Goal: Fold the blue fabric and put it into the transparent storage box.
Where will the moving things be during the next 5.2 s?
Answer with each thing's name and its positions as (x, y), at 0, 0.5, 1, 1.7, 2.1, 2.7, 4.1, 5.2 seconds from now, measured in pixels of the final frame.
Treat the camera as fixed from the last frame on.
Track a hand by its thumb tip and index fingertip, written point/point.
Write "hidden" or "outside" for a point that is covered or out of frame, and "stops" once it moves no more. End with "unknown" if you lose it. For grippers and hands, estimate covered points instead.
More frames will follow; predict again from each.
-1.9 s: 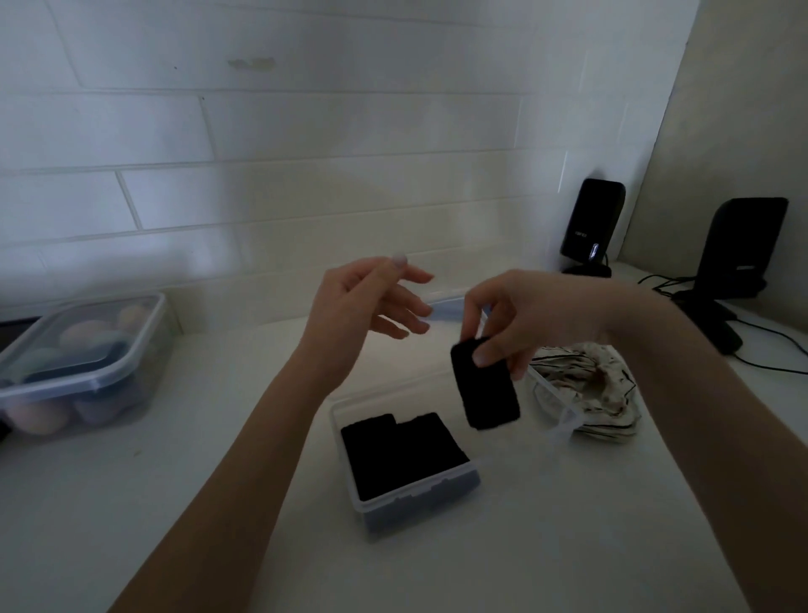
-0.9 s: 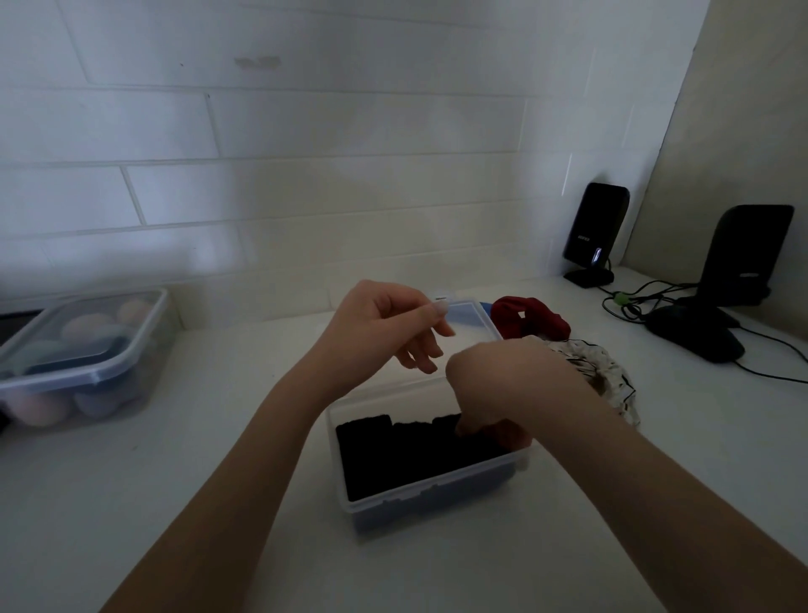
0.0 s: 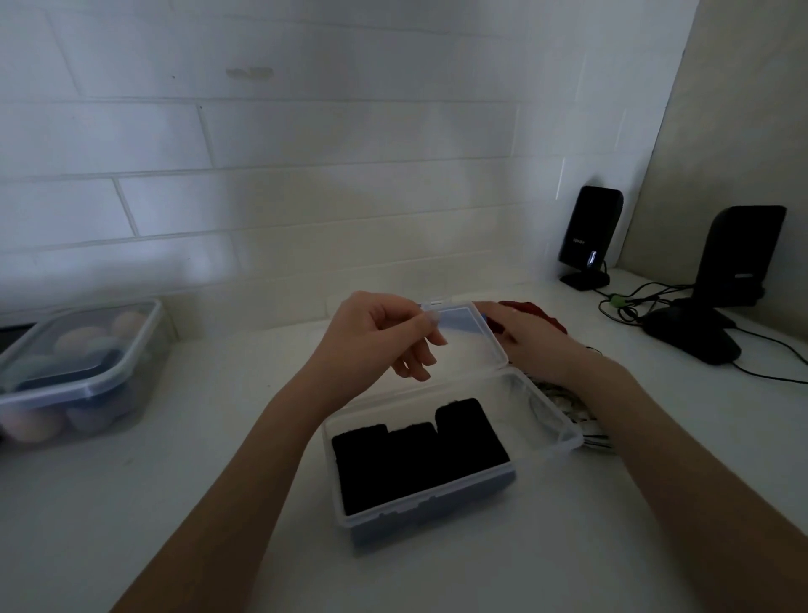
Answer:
blue fabric band: (460, 321) (459, 325) (462, 230) (404, 279) (391, 276) (377, 261) (398, 290) (359, 325)
left hand: (433, 314)/(440, 342) (437, 322)/(444, 348) (414, 288)/(410, 268) (418, 281)/(430, 282) (404, 273)/(421, 277) (381, 277)/(389, 252) (433, 293)/(436, 280) (357, 252)/(359, 316)
right hand: (494, 330)/(463, 308) (481, 339)/(480, 304) (494, 241)/(491, 248) (403, 277)/(398, 271) (417, 259)/(405, 224) (400, 283)/(396, 275) (421, 228)/(434, 290) (375, 245)/(396, 317)

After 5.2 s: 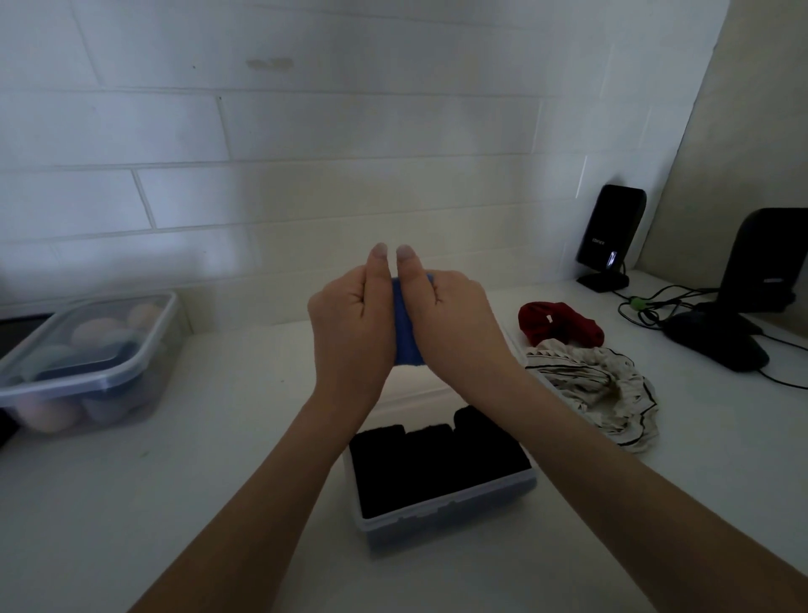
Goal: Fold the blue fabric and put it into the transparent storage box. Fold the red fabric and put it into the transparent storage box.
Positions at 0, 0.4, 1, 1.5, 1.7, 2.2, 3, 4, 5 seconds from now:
blue fabric band: (404, 325) (491, 372) (537, 416) (541, 431) (540, 426) (538, 433) (534, 431) (548, 432) (548, 432)
red fabric scrunchie: (559, 325) (559, 325) (559, 325) (559, 325) (559, 325) (559, 325) (559, 325) (548, 328) (462, 281)
transparent storage box with hinged lid: (465, 460) (465, 460) (470, 458) (475, 463) (474, 464) (475, 462) (476, 460) (475, 458) (480, 467)
left hand: (378, 248)/(379, 313) (424, 261)/(440, 328) (515, 398)/(485, 427) (502, 401)/(497, 415) (499, 405)/(494, 416) (503, 412)/(507, 416) (496, 411)/(498, 417) (485, 427)/(505, 426) (496, 288)/(449, 245)
right hand: (396, 241)/(417, 316) (471, 331)/(474, 336) (512, 402)/(496, 390) (514, 411)/(513, 395) (533, 385)/(504, 397) (538, 419)/(496, 403) (510, 408)/(498, 394) (528, 344)/(529, 319) (461, 214)/(445, 260)

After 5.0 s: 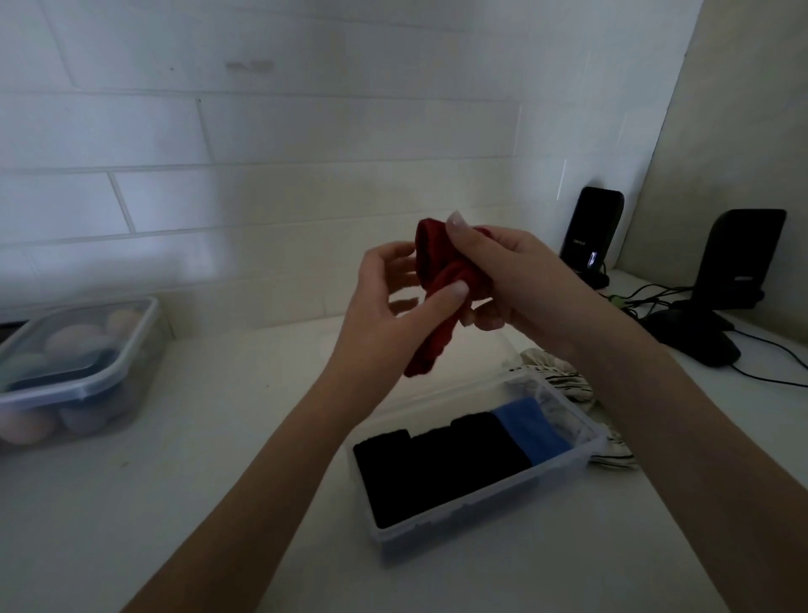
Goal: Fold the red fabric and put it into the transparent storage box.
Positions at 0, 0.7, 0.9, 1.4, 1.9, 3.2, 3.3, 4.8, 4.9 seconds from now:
red fabric scrunchie: (443, 284) (426, 291) (410, 282) (430, 286) (403, 294) (416, 454) (400, 460) (378, 446) (378, 446)
left hand: (477, 290)/(432, 248) (390, 266)/(402, 260) (386, 261)/(404, 232) (414, 297)/(412, 266) (408, 312)/(415, 269) (405, 462)/(398, 416) (400, 467)/(393, 418) (333, 415)/(381, 400) (346, 409)/(394, 402)
right hand: (443, 218)/(428, 263) (435, 275)/(432, 278) (418, 315)/(416, 291) (432, 276)/(437, 242) (413, 286)/(406, 291) (409, 448)/(429, 412) (414, 452)/(403, 413) (535, 333)/(523, 309) (564, 364)/(560, 329)

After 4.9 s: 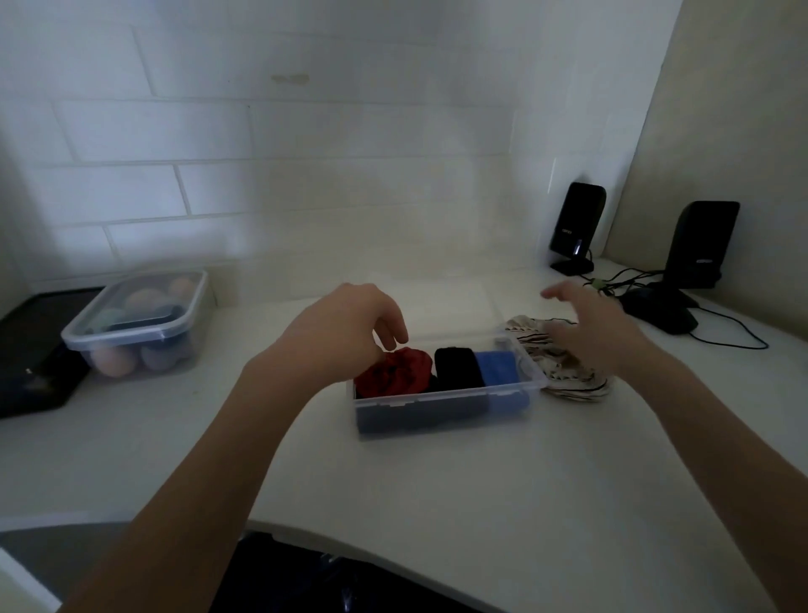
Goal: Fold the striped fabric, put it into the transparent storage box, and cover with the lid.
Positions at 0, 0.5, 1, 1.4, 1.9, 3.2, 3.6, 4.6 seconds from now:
striped fabric headband: (561, 361) (549, 286) (469, 265) (435, 239) (451, 258) (455, 276) (469, 319) (460, 370)
left hand: (370, 345)/(406, 341) (464, 289)/(466, 251) (456, 235)/(474, 227) (360, 188)/(397, 180) (456, 286)/(438, 198) (431, 258)/(418, 251) (447, 320)/(463, 272) (429, 378)/(461, 361)
right hand: (542, 323)/(540, 297) (568, 262)/(566, 269) (506, 215)/(485, 215) (479, 226)/(488, 230) (467, 274)/(430, 239) (478, 255)/(479, 247) (496, 306)/(488, 297) (504, 376)/(452, 341)

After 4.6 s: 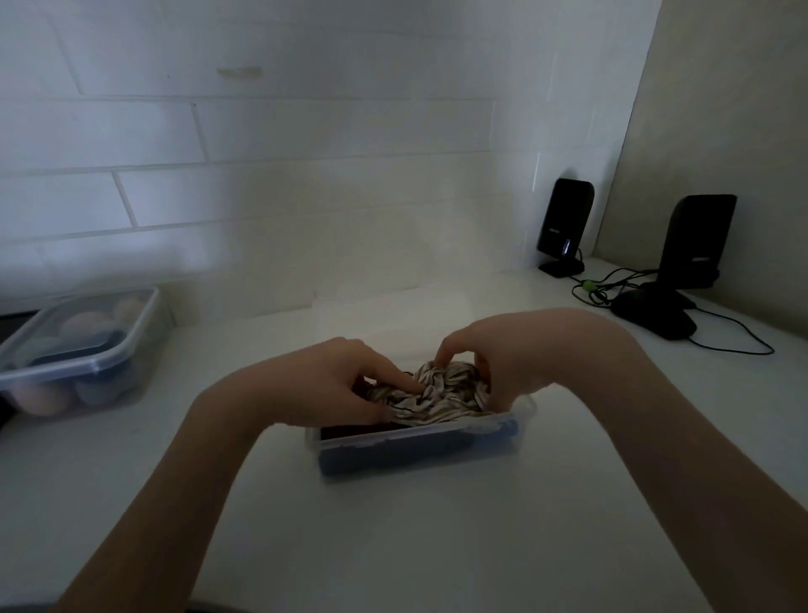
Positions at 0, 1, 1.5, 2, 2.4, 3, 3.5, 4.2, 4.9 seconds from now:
striped fabric headband: (438, 393) (437, 398) (430, 402) (427, 403) (428, 400) (427, 399) (412, 400) stops
transparent storage box with hinged lid: (419, 425) (419, 425) (419, 425) (419, 425) (419, 425) (419, 425) (419, 425) (402, 411) (400, 406)
left hand: (400, 408)/(436, 386) (396, 412)/(406, 411) (398, 411)/(403, 404) (399, 412)/(404, 402) (399, 411)/(406, 405) (401, 412)/(410, 374) (338, 339)/(326, 316) (280, 363)/(323, 359) (355, 455)/(360, 367)
right hand: (486, 402)/(428, 361) (485, 406)/(439, 368) (468, 417)/(449, 390) (479, 412)/(450, 369) (479, 389)/(456, 372) (474, 394)/(465, 372) (447, 300)/(467, 292) (436, 363)/(405, 324) (445, 448)/(392, 335)

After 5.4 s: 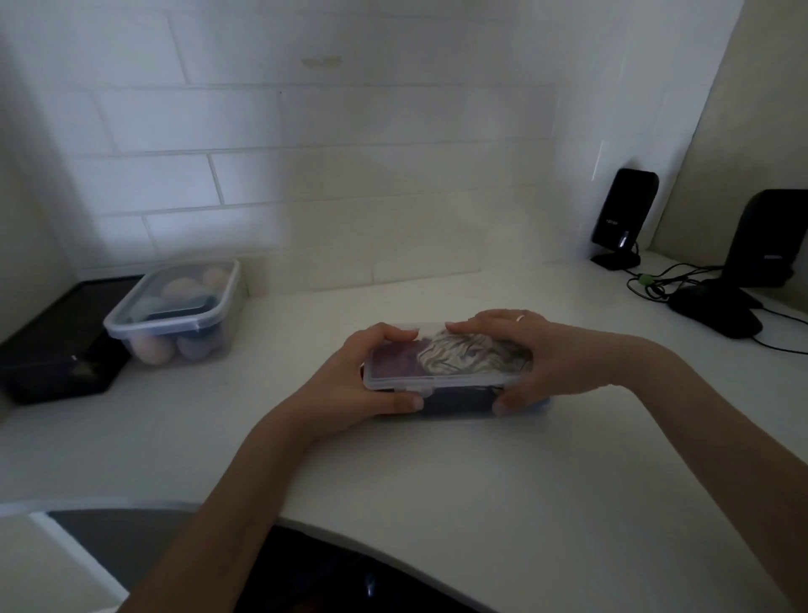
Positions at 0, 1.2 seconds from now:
striped fabric headband: (471, 355) (280, 263)
transparent storage box with hinged lid: (456, 372) (306, 287)
left hand: (425, 404)/(416, 339) (306, 332)/(276, 291)
right hand: (492, 410)/(447, 322) (324, 291)/(314, 276)

